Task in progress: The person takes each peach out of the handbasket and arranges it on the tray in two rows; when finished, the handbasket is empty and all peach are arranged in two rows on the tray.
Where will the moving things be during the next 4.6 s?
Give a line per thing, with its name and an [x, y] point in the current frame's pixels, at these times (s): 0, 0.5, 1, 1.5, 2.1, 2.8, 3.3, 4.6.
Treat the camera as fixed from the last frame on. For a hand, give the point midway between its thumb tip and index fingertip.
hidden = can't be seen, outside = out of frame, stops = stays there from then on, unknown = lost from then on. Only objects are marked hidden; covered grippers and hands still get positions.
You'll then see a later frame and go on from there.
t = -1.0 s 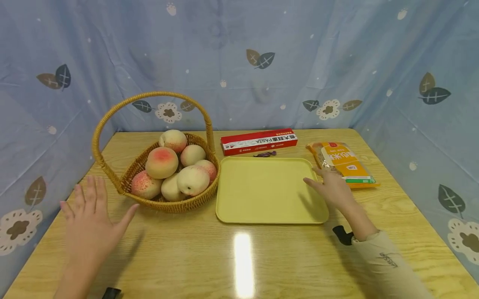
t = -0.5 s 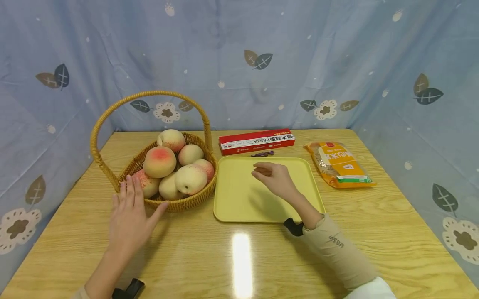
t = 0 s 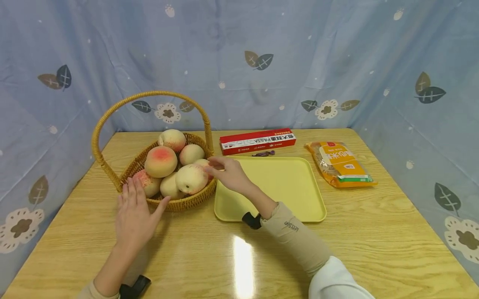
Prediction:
pale peach with pink speckled blush: [192, 179] [187, 180] [188, 180] [205, 163] [234, 154] [230, 159] stops
peach with red speckled blush: [204, 169] [204, 169] [204, 169] [204, 169] [204, 169] [204, 169] [204, 169] [196, 175]
right hand: [206, 165] [189, 173] [188, 177] [205, 162] [236, 153] [231, 158] [228, 154] [199, 176]

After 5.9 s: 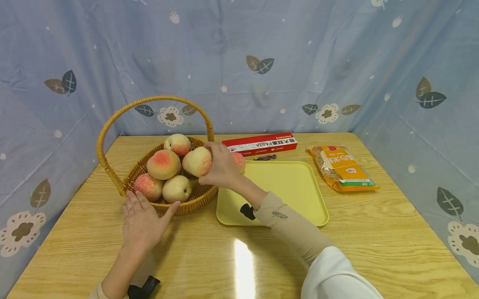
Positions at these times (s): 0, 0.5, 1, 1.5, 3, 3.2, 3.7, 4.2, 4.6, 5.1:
peach with red speckled blush: [200, 162] [234, 155] [265, 156] [267, 161] [256, 162] stops
right hand: [203, 162] [233, 154] [266, 157] [268, 162] [257, 158] stops

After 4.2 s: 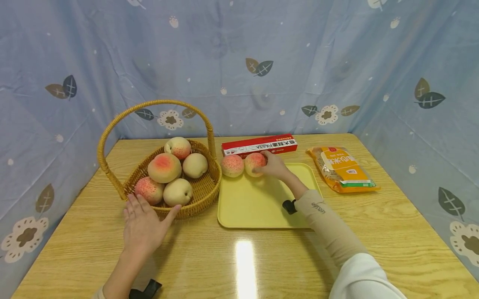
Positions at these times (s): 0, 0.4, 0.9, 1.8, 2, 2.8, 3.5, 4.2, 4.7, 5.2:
cream peach with pink top: [178, 193] [178, 193] [178, 193] [178, 193] [177, 193] [185, 195] [188, 187] [224, 160] [250, 156] [273, 154]
right hand: [258, 162] [257, 163] [257, 162] [187, 183] [178, 187] [187, 195] [191, 191] [228, 159] [254, 157] [278, 155]

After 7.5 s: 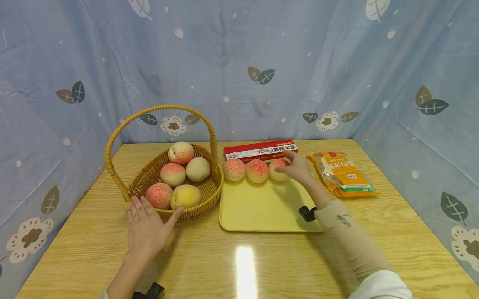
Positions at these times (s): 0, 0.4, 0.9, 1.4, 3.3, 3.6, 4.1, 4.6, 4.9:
yellow peach with red spot: [186, 198] [186, 198] [186, 198] [186, 194] [254, 167] [286, 153] [298, 161] [308, 166] [306, 170]
right hand: [280, 160] [248, 166] [198, 188] [189, 194] [260, 164] [293, 151] [303, 158] [310, 164] [308, 167]

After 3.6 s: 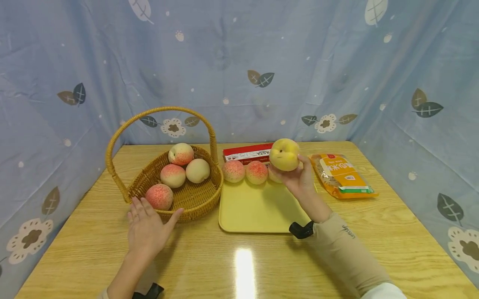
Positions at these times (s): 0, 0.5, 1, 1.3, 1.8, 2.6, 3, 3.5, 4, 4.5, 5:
yellow peach with red spot: [285, 154] [297, 162] [306, 167] [304, 171] stops
right hand: [292, 152] [301, 159] [308, 165] [307, 168] [308, 170] [300, 161] [252, 158] [189, 183] [163, 193] [156, 195] [160, 197]

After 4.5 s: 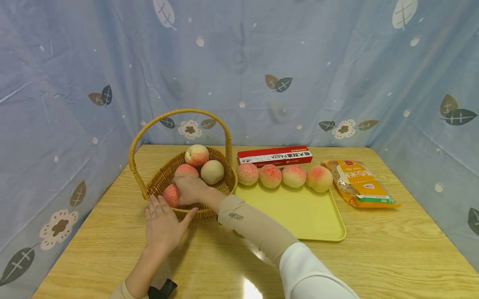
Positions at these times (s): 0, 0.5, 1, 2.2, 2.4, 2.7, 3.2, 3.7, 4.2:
mostly pink speckled peach: [174, 195] [177, 194] [195, 181] [247, 177] [252, 183] [250, 196] [248, 201] stops
right hand: [172, 193] [176, 195] [196, 180] [250, 178] [254, 183] [252, 194] [249, 200] [247, 200] [244, 193]

